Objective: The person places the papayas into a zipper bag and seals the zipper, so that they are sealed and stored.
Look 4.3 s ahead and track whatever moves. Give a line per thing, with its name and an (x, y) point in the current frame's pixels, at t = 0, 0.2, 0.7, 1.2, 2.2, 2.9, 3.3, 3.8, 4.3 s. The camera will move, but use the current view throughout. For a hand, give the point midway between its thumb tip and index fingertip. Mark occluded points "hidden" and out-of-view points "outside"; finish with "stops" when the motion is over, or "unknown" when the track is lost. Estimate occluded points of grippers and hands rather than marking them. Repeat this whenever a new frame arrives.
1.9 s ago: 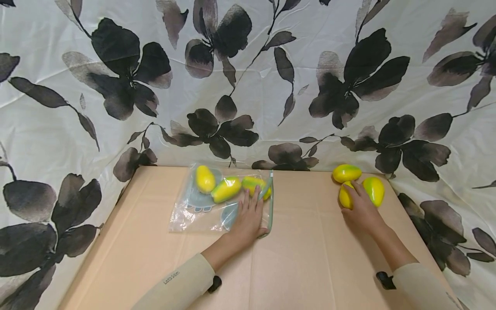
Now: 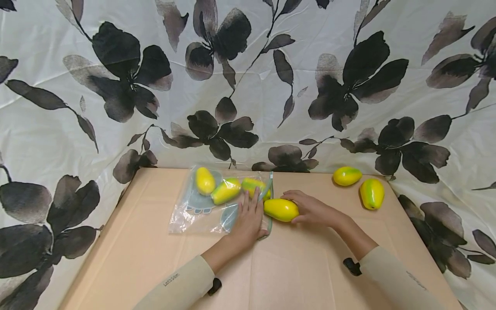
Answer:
yellow-green papaya: (281, 210) (278, 210) (269, 206) (265, 207) (260, 203) stops
right hand: (286, 210) (281, 210) (275, 206) (272, 206) (280, 201) (351, 180) (372, 177) (374, 190) (374, 190)

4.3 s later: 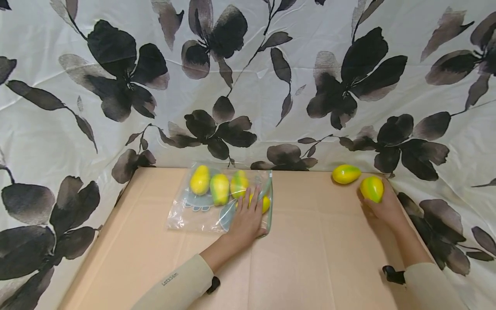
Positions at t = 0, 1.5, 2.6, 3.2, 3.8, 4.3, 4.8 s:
yellow-green papaya: (372, 189) (300, 193) (279, 202) (270, 204) (259, 205) stops
right hand: (374, 189) (305, 194) (283, 201) (281, 202) (272, 204) (275, 201) (299, 187)

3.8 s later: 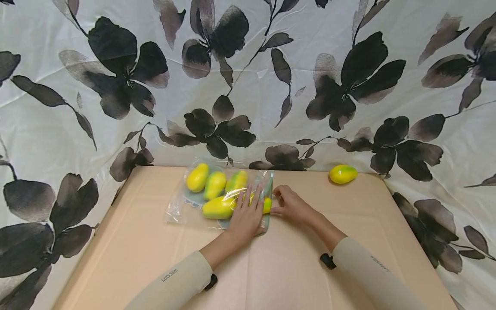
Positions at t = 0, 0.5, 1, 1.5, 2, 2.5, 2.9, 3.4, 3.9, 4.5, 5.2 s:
yellow-green papaya: (343, 175) (343, 175) (343, 175) (343, 175) (341, 175) (339, 178) (341, 180) (329, 191) (308, 195) (288, 202) (279, 202)
right hand: (270, 204) (273, 201) (297, 188) (328, 173) (341, 174) (344, 179) (343, 181) (329, 191) (313, 195) (291, 201) (286, 200)

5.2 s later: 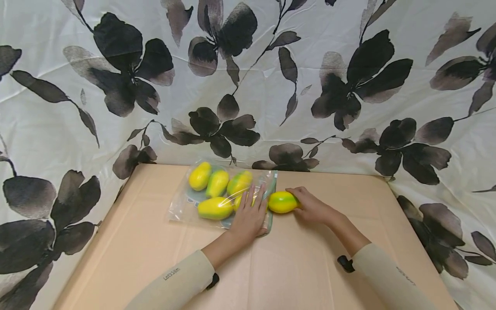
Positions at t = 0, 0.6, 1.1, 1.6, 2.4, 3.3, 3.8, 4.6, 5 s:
yellow-green papaya: (283, 202) (274, 206) (272, 203) (267, 198) (262, 194) stops
left hand: (266, 215) (267, 214) (267, 214) (267, 215) (267, 215) (267, 215) (270, 218) (265, 200) (261, 176)
right hand: (289, 200) (280, 204) (278, 198) (277, 194) (276, 189) (275, 177) stops

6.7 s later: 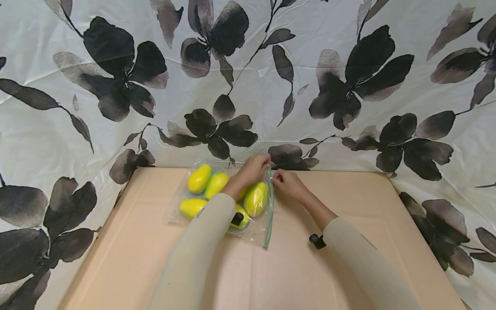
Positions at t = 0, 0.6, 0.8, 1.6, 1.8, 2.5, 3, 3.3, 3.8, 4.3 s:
left hand: (267, 167) (266, 165) (266, 163) (265, 158) (264, 157) (264, 158) (264, 164) (263, 167) (256, 174) (218, 177)
right hand: (272, 181) (270, 197) (269, 206) (274, 233) (274, 236) (276, 235) (277, 203) (276, 188) (271, 187) (269, 188)

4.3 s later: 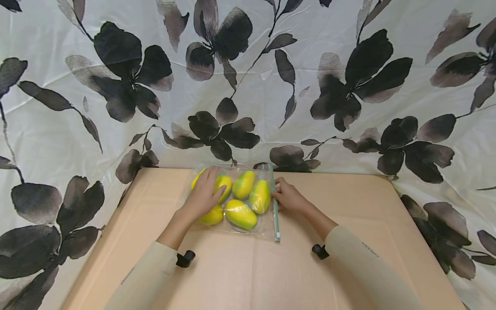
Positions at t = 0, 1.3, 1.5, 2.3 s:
clear zipper bag: (231, 201) (263, 202) (268, 203) (278, 198)
yellow-green papaya: (208, 214) (242, 217) (248, 217) (261, 209)
yellow-green papaya: (241, 215) (276, 216) (280, 216) (291, 211)
yellow-green papaya: (260, 197) (291, 198) (296, 197) (307, 193)
left hand: (220, 177) (227, 191) (232, 191) (241, 185)
right hand: (271, 189) (304, 189) (309, 189) (319, 185)

